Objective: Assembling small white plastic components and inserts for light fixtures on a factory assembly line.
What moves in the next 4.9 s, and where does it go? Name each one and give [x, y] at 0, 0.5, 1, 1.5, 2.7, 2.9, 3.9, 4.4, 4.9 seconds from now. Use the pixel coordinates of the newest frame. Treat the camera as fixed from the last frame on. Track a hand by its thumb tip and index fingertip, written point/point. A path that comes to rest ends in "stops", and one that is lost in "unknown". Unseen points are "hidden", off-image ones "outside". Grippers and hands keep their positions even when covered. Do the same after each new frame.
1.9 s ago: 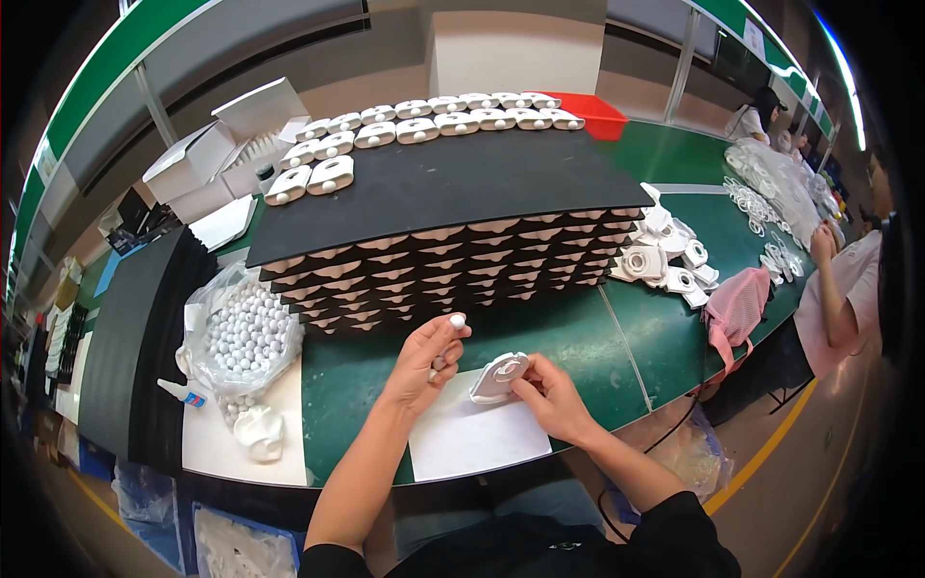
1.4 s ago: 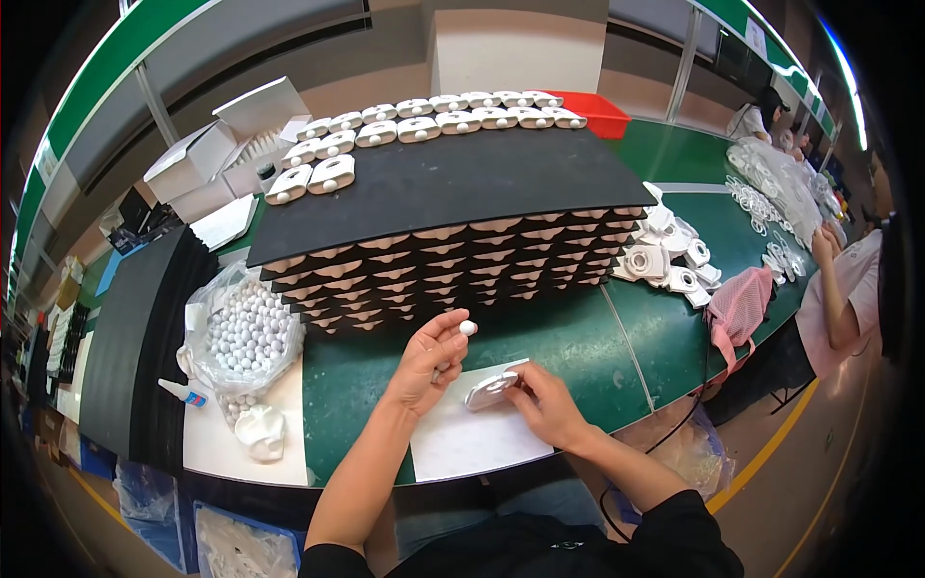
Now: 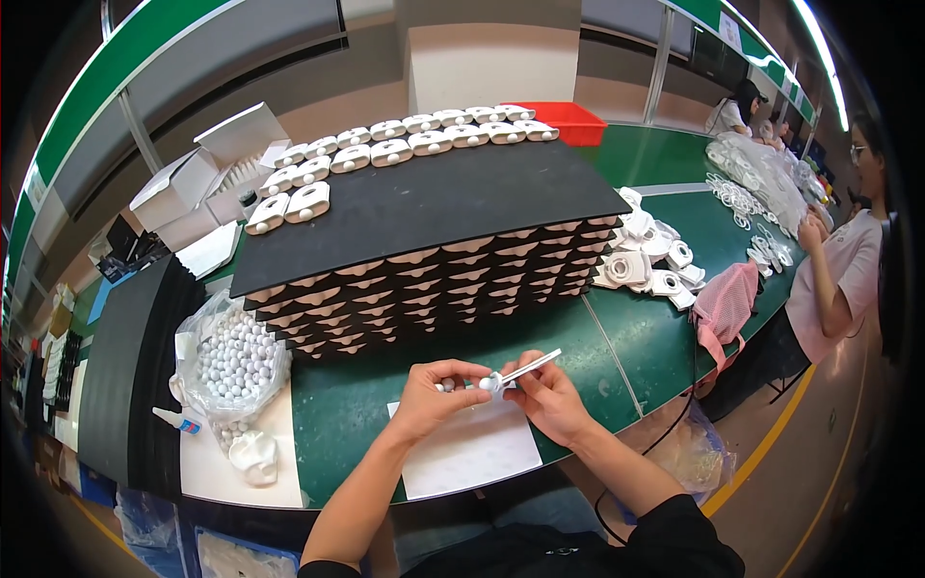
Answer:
white plastic housing: [523, 371] [490, 370] [368, 187] [346, 189] stops
handful of small white balls: [465, 384] [436, 382] [421, 377] [423, 381] [401, 361] [406, 363] [409, 349] stops
left hand: [489, 397]/[488, 377] [483, 403]/[474, 358] [423, 347]/[435, 330] [432, 352]/[435, 329] [394, 338]/[413, 338] [401, 344]/[413, 340] [400, 343]/[412, 345] [414, 353]/[412, 336] [416, 352]/[412, 341]
right hand: [526, 372]/[523, 371] [499, 370]/[496, 356] [377, 171]/[384, 172] [398, 148]/[392, 142] [515, 324]/[510, 314] [516, 326]/[512, 316] [508, 340]/[505, 331] [508, 346]/[506, 333] [510, 344]/[510, 341]

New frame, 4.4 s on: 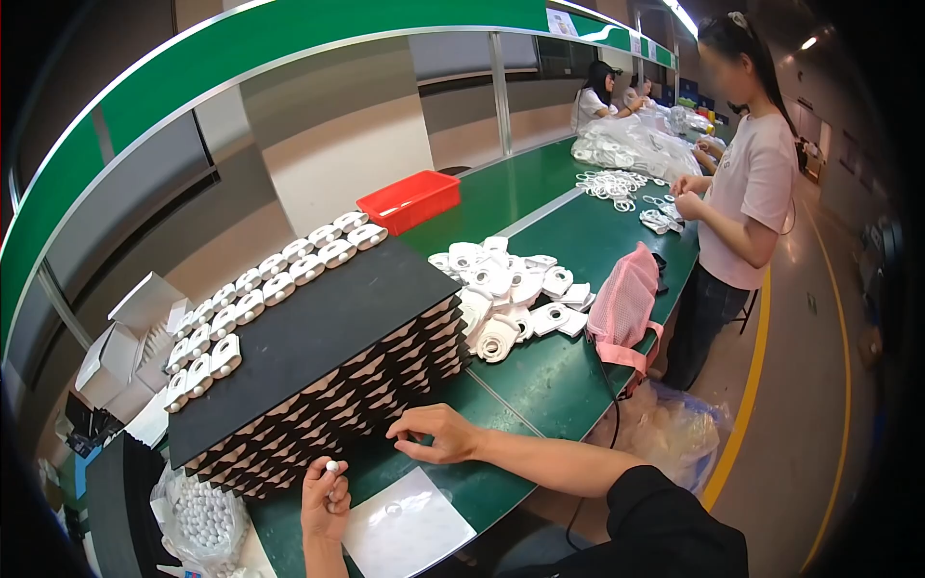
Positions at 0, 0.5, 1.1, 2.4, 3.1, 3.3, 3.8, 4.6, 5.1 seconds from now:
white plastic housing: hidden hidden hidden [492, 341] [492, 341] [492, 334] [519, 385] [403, 489] [396, 500]
left hand: [331, 474]/[325, 459] [331, 473]/[326, 465] [331, 469]/[335, 461] [318, 466]/[327, 470] [325, 467]/[330, 466] [321, 465]/[329, 468] [334, 473]/[337, 463] [340, 464]/[348, 451] [342, 465]/[348, 450]
right hand: [404, 444]/[396, 435] [405, 442]/[403, 440] [408, 439]/[411, 441] [403, 439]/[417, 439] [506, 335]/[500, 320] [514, 339]/[499, 315] [535, 396]/[545, 385] [436, 479]/[427, 475] [421, 492]/[416, 484]

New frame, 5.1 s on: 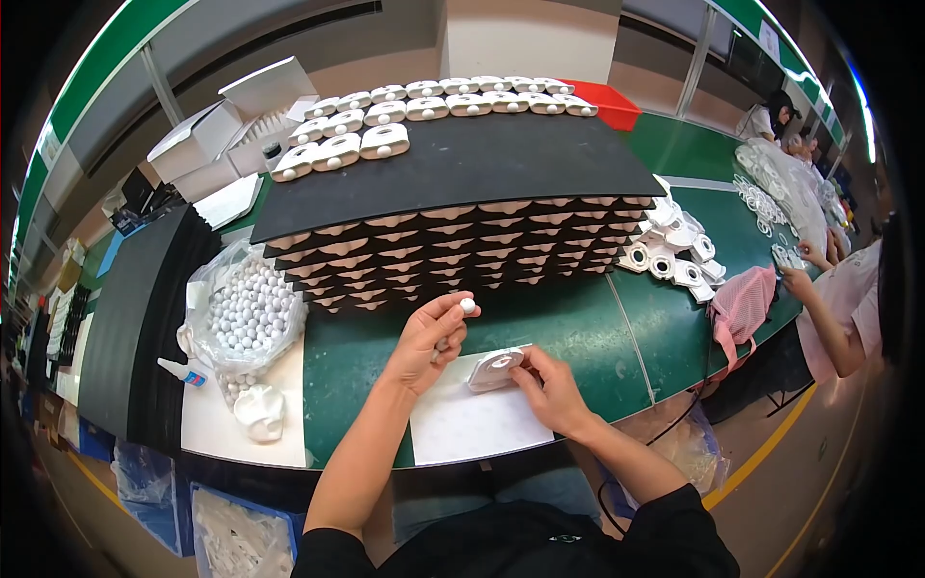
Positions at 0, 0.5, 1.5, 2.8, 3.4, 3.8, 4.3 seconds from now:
white plastic housing: [496, 370] [498, 370] [550, 339] [433, 138] stops
white plastic housing: hidden hidden [640, 256] [640, 256] [640, 256] [629, 256] [630, 280]
handful of small white balls: [465, 308] [467, 308] [499, 348] [430, 351] [439, 312] stops
left hand: [461, 308]/[471, 295] [464, 310]/[474, 296] [508, 359]/[509, 342] [445, 320]/[451, 297] [425, 292]/[448, 303] [431, 299]/[446, 300] [426, 304]/[441, 300]
right hand: [516, 372]/[514, 362] [515, 377]/[512, 368] [551, 340]/[542, 336] [455, 127]/[458, 132] [688, 236]/[685, 228] [646, 281]/[645, 265] [639, 295]/[643, 288]

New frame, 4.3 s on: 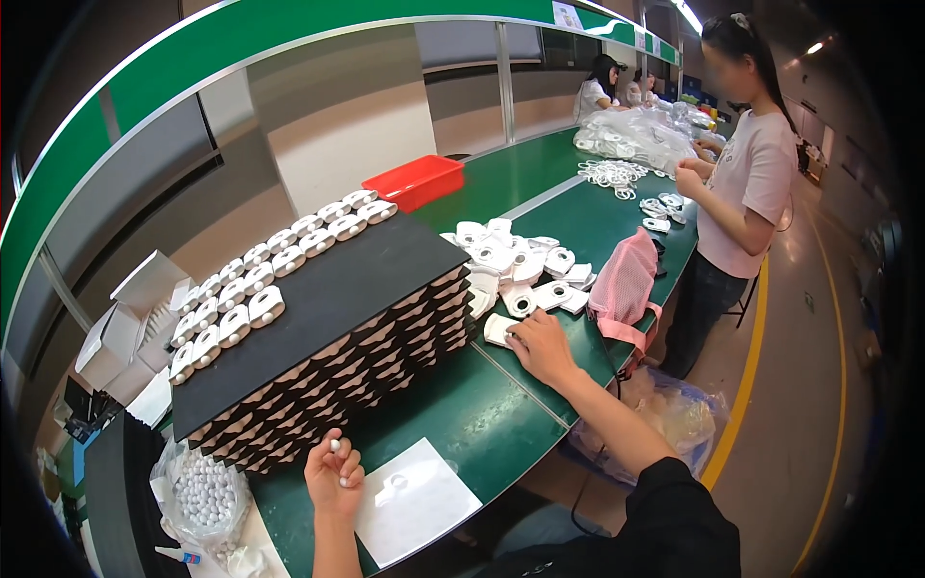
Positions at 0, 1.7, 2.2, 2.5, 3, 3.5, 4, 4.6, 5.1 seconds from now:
white plastic housing: [502, 331] [517, 334] [515, 328] [513, 329] [511, 330] [513, 327] [515, 323] [505, 343] [414, 460]
handful of small white balls: [335, 447] [322, 446] [330, 444] [331, 443] [328, 444] [330, 438] [339, 437] [350, 429] [350, 431]
left hand: [326, 441]/[337, 433] [306, 435]/[329, 447] [317, 437]/[331, 444] [317, 436]/[334, 438] [315, 435]/[336, 437] [323, 439]/[329, 428] [338, 444]/[334, 422] [344, 435]/[352, 423] [346, 438]/[350, 426]
right hand: [514, 340]/[514, 332] [521, 338]/[528, 331] [528, 333]/[530, 320] [529, 331]/[530, 320] [527, 332]/[528, 323] [528, 328]/[529, 319] [530, 323]/[532, 321] [517, 351]/[514, 346] [424, 460]/[420, 453]

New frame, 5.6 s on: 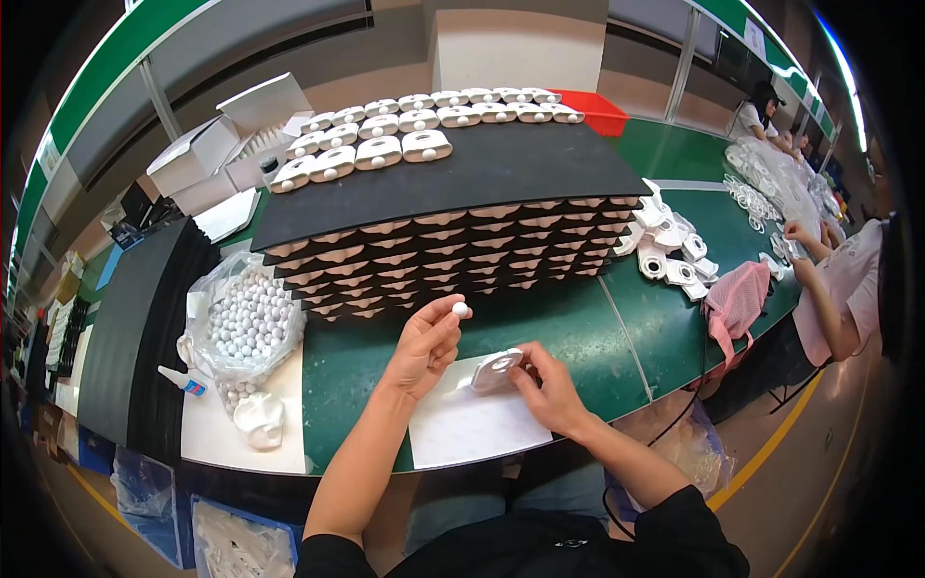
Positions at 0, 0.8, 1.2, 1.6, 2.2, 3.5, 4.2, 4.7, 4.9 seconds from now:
white plastic housing: [496, 370] [541, 333] [540, 336] [539, 337] [498, 286] [477, 141] stops
white plastic housing: hidden hidden hidden [661, 257] [661, 257] [645, 264] [610, 326] [543, 341] [500, 356]
handful of small white balls: [460, 309] [494, 340] [496, 345] [498, 347] [455, 343] [440, 318] [455, 312] stops
left hand: [455, 315]/[462, 302] [495, 353]/[495, 333] [498, 354]/[504, 337] [500, 356]/[506, 338] [483, 341]/[485, 320] [428, 301]/[448, 313] [451, 319]/[453, 306] [444, 307]/[459, 298] [449, 306]/[462, 297]
right hand: [513, 373]/[512, 362] [545, 337]/[538, 326] [541, 339]/[537, 332] [542, 339]/[538, 336] [524, 284]/[522, 261] [660, 274]/[651, 257] [631, 333]/[607, 306] [564, 348]/[558, 339] [519, 368]/[514, 361]

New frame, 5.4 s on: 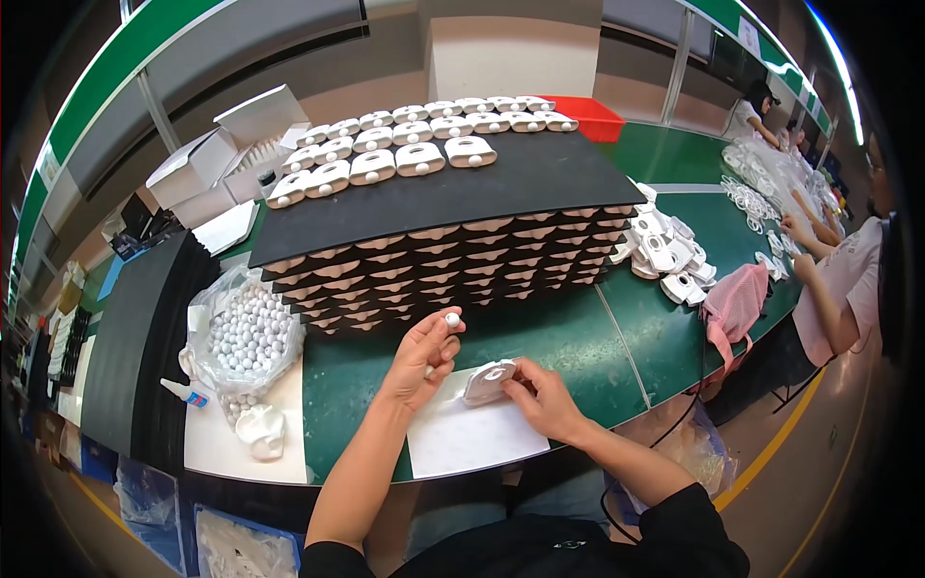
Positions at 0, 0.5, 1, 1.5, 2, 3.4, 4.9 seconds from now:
white plastic housing: [488, 383] [491, 385] [539, 343] [522, 348] [533, 324] [510, 149] [510, 149]
white plastic housing: hidden hidden hidden hidden hidden [626, 237] [512, 365]
handful of small white balls: [452, 321] [460, 327] [493, 358] hidden hidden [435, 327] [453, 317]
left hand: [445, 321]/[459, 312] [457, 331]/[467, 314] [494, 365]/[490, 358] [501, 384]/[482, 372] [442, 319]/[447, 329] [422, 312]/[441, 323] [449, 322]/[461, 311]
right hand: [507, 385]/[504, 377] [508, 385]/[504, 376] [540, 349]/[530, 339] [531, 353]/[520, 348] [542, 333]/[527, 334] [626, 243]/[621, 223] [531, 373]/[526, 364]

